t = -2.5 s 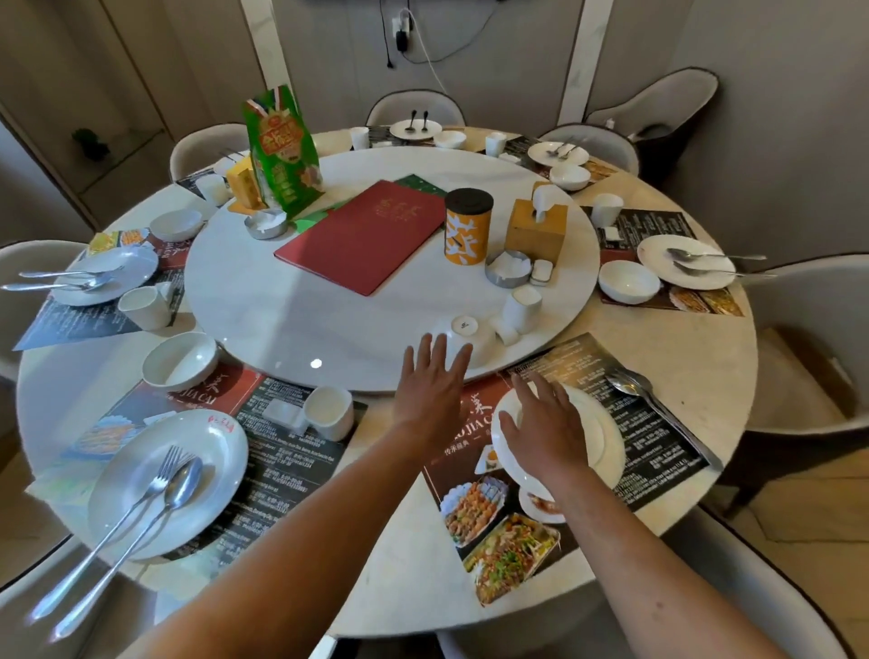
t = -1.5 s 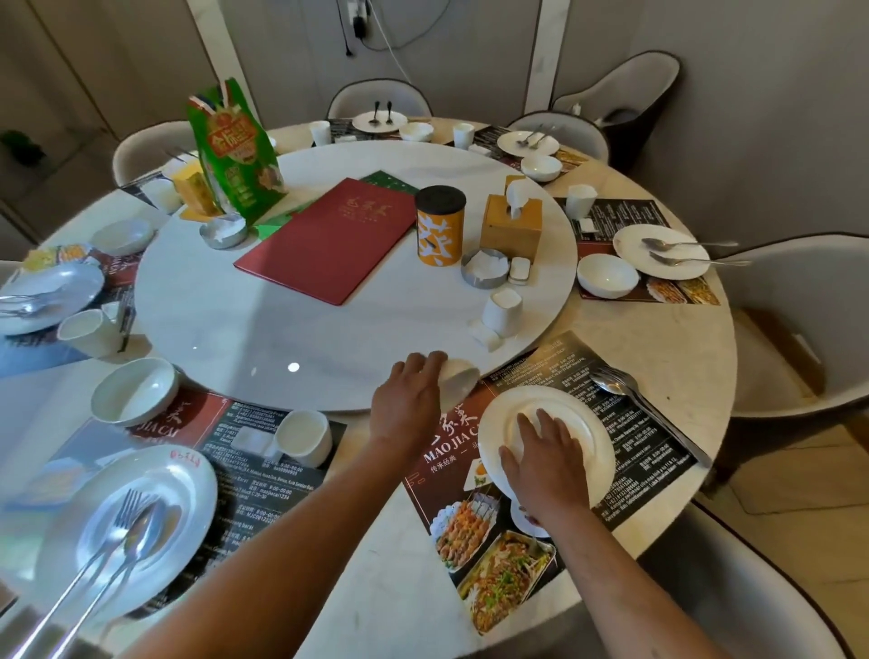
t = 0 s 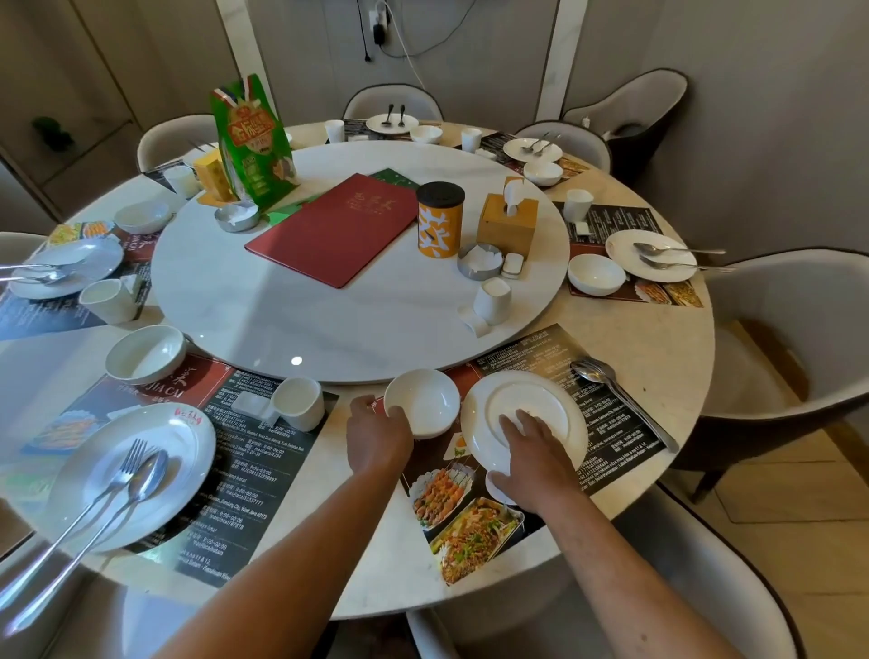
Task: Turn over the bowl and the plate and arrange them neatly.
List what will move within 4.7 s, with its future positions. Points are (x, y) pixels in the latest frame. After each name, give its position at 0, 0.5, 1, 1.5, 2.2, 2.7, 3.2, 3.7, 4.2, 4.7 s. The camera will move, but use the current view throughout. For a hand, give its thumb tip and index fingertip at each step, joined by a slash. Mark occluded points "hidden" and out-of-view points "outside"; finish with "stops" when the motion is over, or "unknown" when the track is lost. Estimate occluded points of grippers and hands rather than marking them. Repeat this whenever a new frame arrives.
white plate with red logo: (524, 425) (524, 425) (524, 425) (533, 429) (538, 430) (556, 417) (553, 418) (549, 446) (532, 447) (536, 447)
left hand: (391, 406)/(369, 396) (529, 493)/(513, 429) (532, 487)/(511, 417) (541, 490)/(528, 433) (566, 496)/(517, 424) (560, 452)/(552, 406) (516, 418)/(510, 425) (496, 468)/(490, 464) (492, 487)/(493, 492) (486, 466)/(482, 475)
right hand: (489, 465)/(504, 410) (544, 470)/(565, 427) (555, 432)/(577, 433) (557, 423)/(579, 434) (568, 415)/(584, 419) (583, 376)/(581, 397) (604, 424)/(588, 411) (594, 416)/(576, 408) (572, 413)/(551, 406) (592, 449)/(589, 431)

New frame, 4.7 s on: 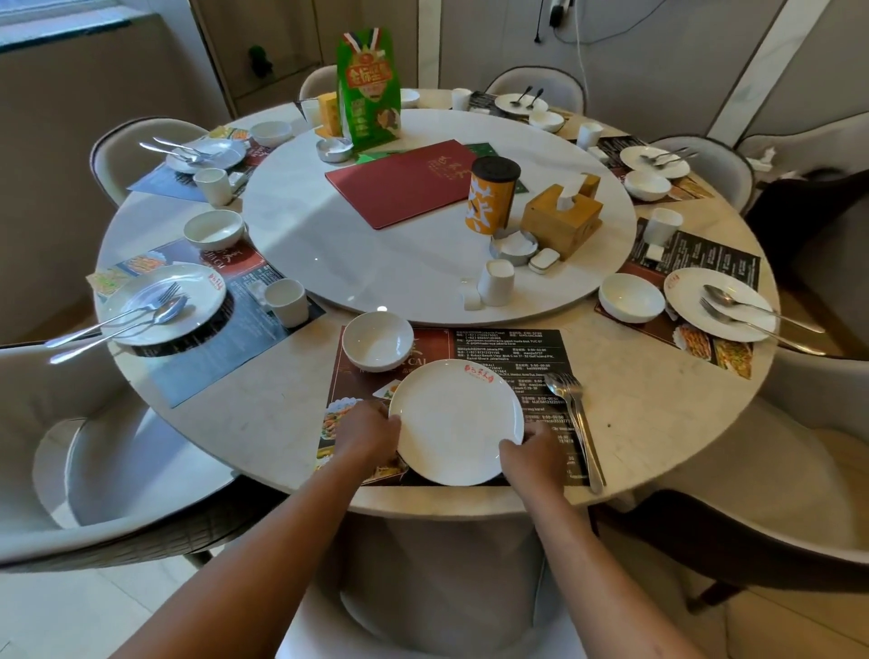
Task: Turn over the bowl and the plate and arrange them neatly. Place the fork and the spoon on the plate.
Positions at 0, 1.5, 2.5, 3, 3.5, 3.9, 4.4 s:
metal fork: (576, 425) (575, 413) (525, 424) (461, 447) (451, 460) (469, 490) (469, 490)
metal spoon: (584, 427) (584, 427) (584, 427) (584, 427) (584, 427) (570, 411) (577, 402)
left hand: (396, 412)/(393, 420) (417, 417)/(397, 401) (424, 445)/(410, 399) (416, 453)/(406, 408) (424, 461)/(419, 412) (463, 443)/(451, 396) (466, 448)/(443, 406)
right hand: (504, 446)/(513, 430) (571, 414)/(577, 409) (519, 436)/(516, 423) (474, 481)/(477, 450) (458, 483)/(468, 463) (556, 435)/(562, 429) (592, 431)/(588, 425)

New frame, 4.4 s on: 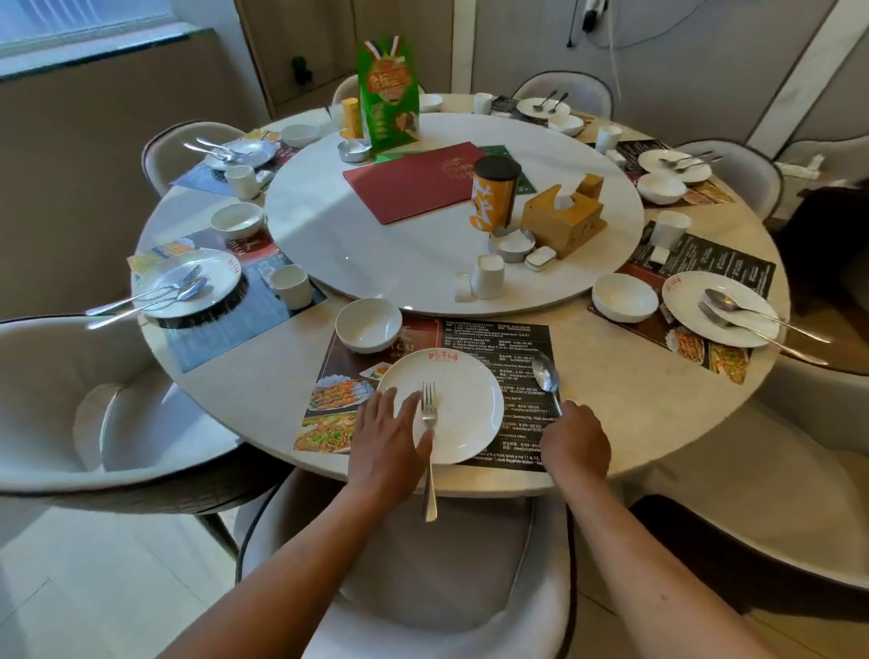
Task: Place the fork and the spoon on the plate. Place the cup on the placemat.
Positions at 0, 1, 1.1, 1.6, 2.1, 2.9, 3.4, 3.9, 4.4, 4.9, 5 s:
metal spoon: (554, 394) (459, 432) (459, 432) (454, 449) stops
small white chopstick rest: (463, 287) (463, 287) (463, 287) (463, 287) (463, 287) (459, 289) (477, 324) (497, 344) stops
left hand: (432, 423)/(417, 385) (405, 442)/(397, 398) (406, 441)/(398, 397) (429, 417)/(419, 375) (481, 359)/(464, 329) (472, 286)/(449, 293) (481, 330)/(468, 319) (486, 341)/(491, 328) (498, 344)/(489, 313) (493, 329)/(464, 294) (491, 322)/(463, 288)
right hand: (561, 420)/(559, 415) (457, 464)/(453, 440) (458, 464)/(455, 442) (490, 435)/(497, 425) (535, 366)/(540, 350) (532, 347)/(533, 324) (537, 351)/(535, 323) (556, 368)/(552, 336) (558, 371)/(552, 336) (527, 335)/(523, 293) (522, 326)/(508, 283)

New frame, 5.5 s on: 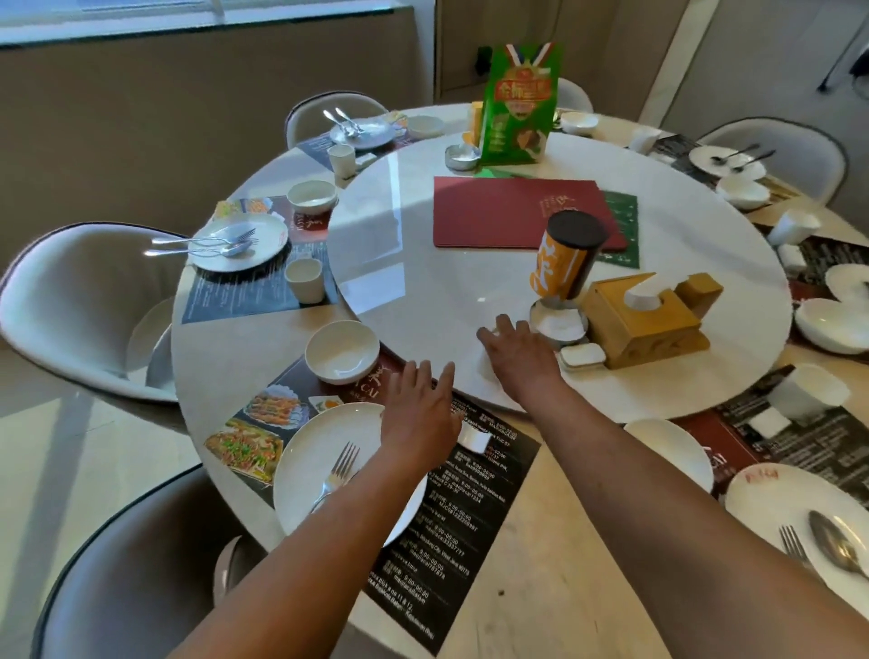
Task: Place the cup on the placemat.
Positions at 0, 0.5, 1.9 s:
white ceramic cup: (517, 376) (541, 405) (516, 445)
left hand: (464, 405)/(449, 355) (468, 428)/(459, 374) (468, 443)/(463, 389)
right hand: (510, 354)/(486, 328) (519, 412)/(552, 391) (517, 486)/(528, 423)

